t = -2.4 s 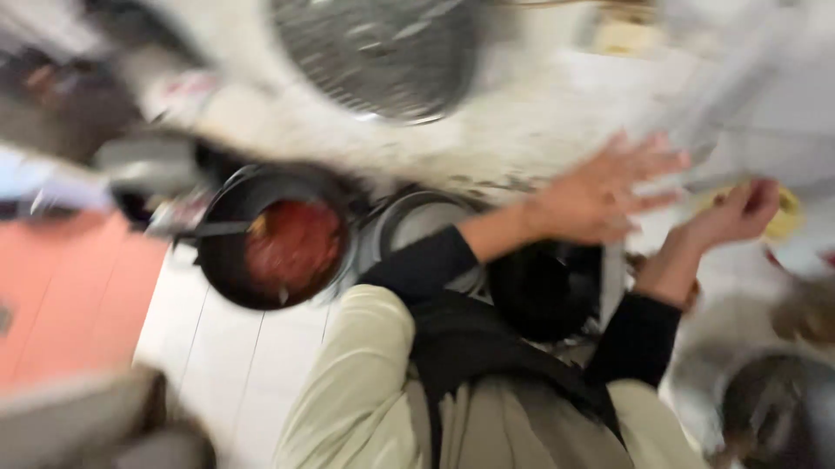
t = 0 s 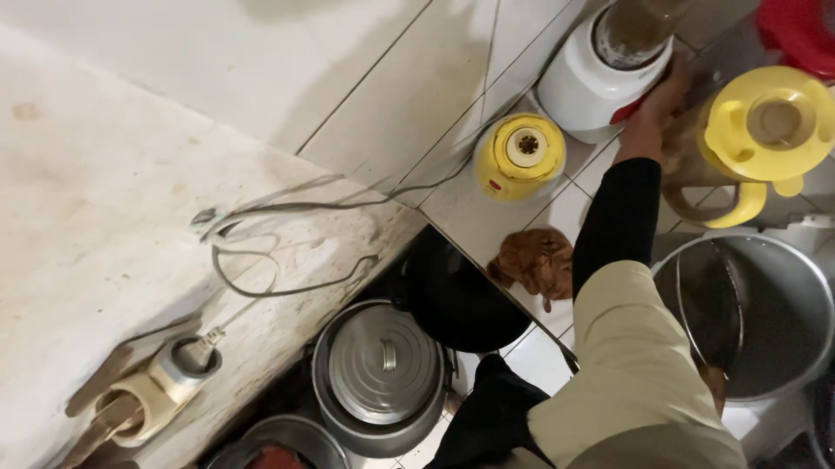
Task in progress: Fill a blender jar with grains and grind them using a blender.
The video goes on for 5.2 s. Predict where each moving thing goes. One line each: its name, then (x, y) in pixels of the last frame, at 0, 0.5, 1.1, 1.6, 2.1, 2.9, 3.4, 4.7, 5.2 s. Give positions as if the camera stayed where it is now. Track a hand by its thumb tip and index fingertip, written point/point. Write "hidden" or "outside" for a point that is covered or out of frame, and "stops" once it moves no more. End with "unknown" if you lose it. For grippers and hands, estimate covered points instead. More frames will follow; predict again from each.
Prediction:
right hand: (673, 53)/(660, 43) (681, 48)/(664, 37) (639, 97)/(635, 91) (604, 116)/(621, 97) (628, 106)/(655, 80) (621, 129)/(634, 108) (639, 119)/(659, 103) outside (566, 177)/(595, 157)

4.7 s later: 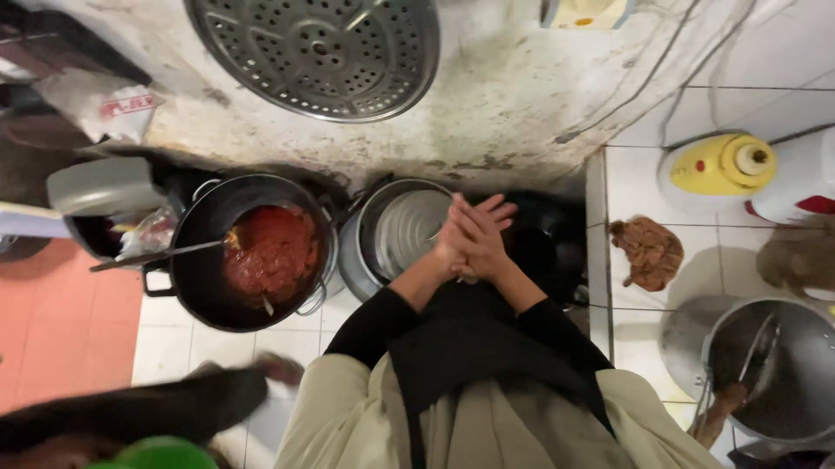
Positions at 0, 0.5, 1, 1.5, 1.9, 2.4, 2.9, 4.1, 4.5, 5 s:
left hand: (456, 200)/(496, 198) (398, 250)/(406, 248) (412, 279)/(407, 270) (418, 271)/(410, 263) (423, 279)/(415, 270) (464, 246)/(467, 230) (633, 220)/(642, 214) (450, 246)/(448, 244) (414, 296)/(410, 294) (397, 292)/(396, 283)
right hand: (449, 250)/(451, 214) (713, 216)/(744, 221) (753, 218)/(785, 215) (779, 227)/(800, 226) (780, 228)/(794, 233) (828, 138)/(833, 145) (574, 205)/(581, 198) (589, 225)/(587, 233) (632, 224)/(636, 234) (585, 205)/(591, 203)

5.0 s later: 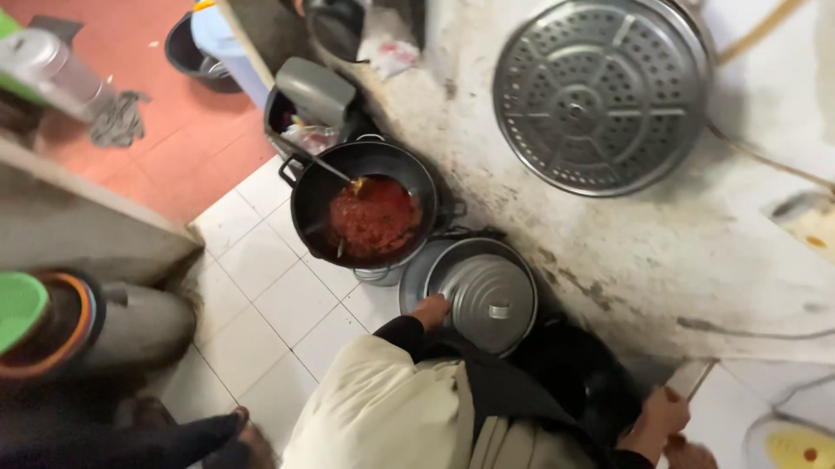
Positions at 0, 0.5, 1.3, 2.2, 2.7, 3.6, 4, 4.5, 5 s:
left hand: (443, 317)/(447, 309) (423, 301)/(423, 297) (410, 293)/(416, 295) (509, 318)/(515, 320) (478, 319)/(489, 308) (493, 320)/(503, 312) (492, 327)/(502, 318) stops
right hand: (661, 385)/(667, 388) (640, 362)/(646, 357) outside outside outside outside outside outside outside

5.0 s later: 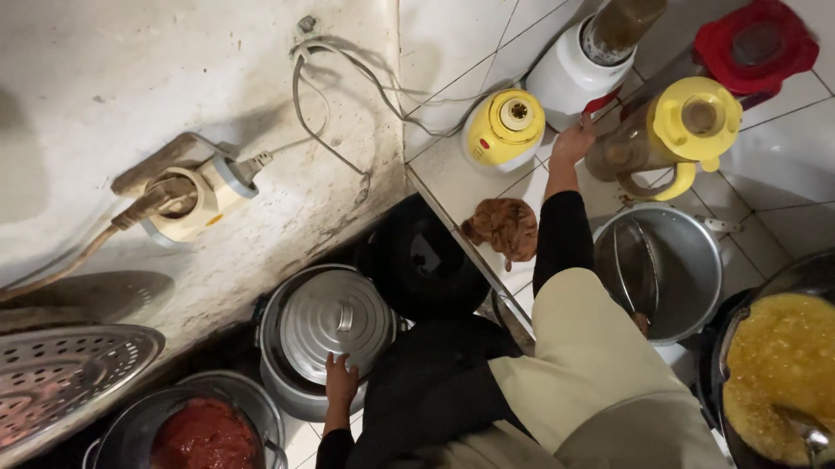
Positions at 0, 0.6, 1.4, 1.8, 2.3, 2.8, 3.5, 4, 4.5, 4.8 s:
left hand: (356, 364)/(347, 351) (356, 369)/(348, 355) (357, 368)/(350, 354) (358, 368)/(350, 355) (358, 368)/(351, 355) (358, 368)/(351, 355) (358, 367)/(350, 354) (356, 366)/(349, 351) (376, 353)/(371, 339) (367, 362)/(364, 345)
right hand: (581, 123)/(587, 111) (579, 120)/(587, 107) (579, 123)/(587, 109) (579, 121)/(587, 109) (579, 121)/(586, 110) (577, 122)/(587, 109) (575, 123)/(587, 109) (594, 117)/(601, 111) (611, 95)/(605, 102) (599, 92)/(598, 101)

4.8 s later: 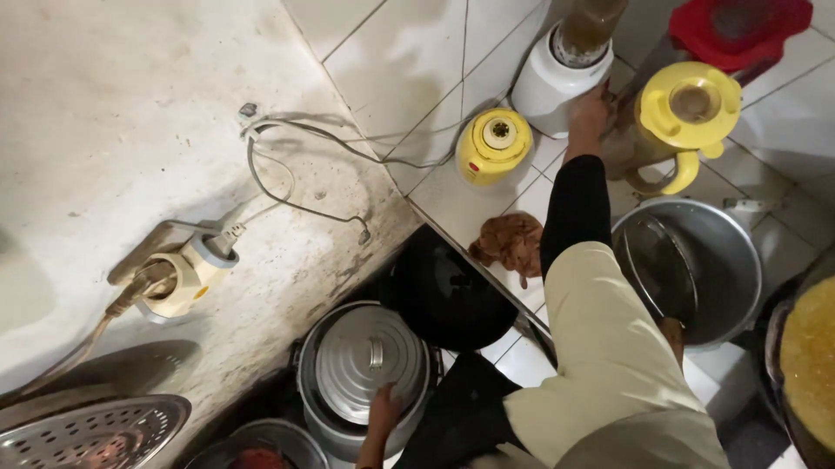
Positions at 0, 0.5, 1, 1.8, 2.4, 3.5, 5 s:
left hand: (403, 392)/(397, 376) (412, 355)/(402, 338) (389, 319)/(370, 291) (312, 372)/(281, 356) (280, 380)/(300, 365) (387, 390)/(378, 384) (394, 385)/(385, 380)
right hand: (591, 85)/(594, 93) (559, 115)/(552, 104) (360, 306)/(332, 299) (324, 380)/(290, 363) (331, 389)/(297, 383) (577, 115)/(596, 95) (582, 112)/(593, 97)

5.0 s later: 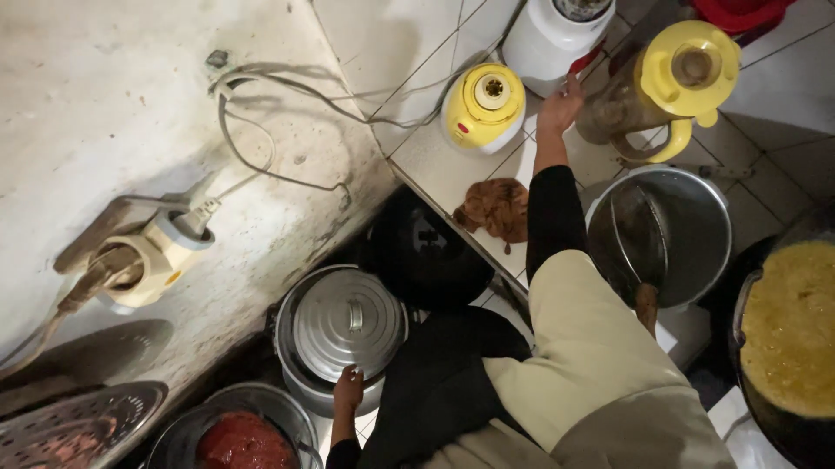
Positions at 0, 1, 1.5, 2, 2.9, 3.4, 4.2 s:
left hand: (363, 366)/(354, 360) (350, 341)/(341, 329) (285, 316)/(237, 294) (234, 276)/(187, 249) (337, 378)/(322, 364) (347, 404)/(336, 396) (361, 357)/(350, 349)
right hand: (563, 88)/(576, 71) (555, 48)/(565, 27) (282, 282)/(237, 259) (251, 255)/(206, 239) (342, 284)/(342, 272) (533, 108)/(535, 100) (565, 67)/(581, 50)

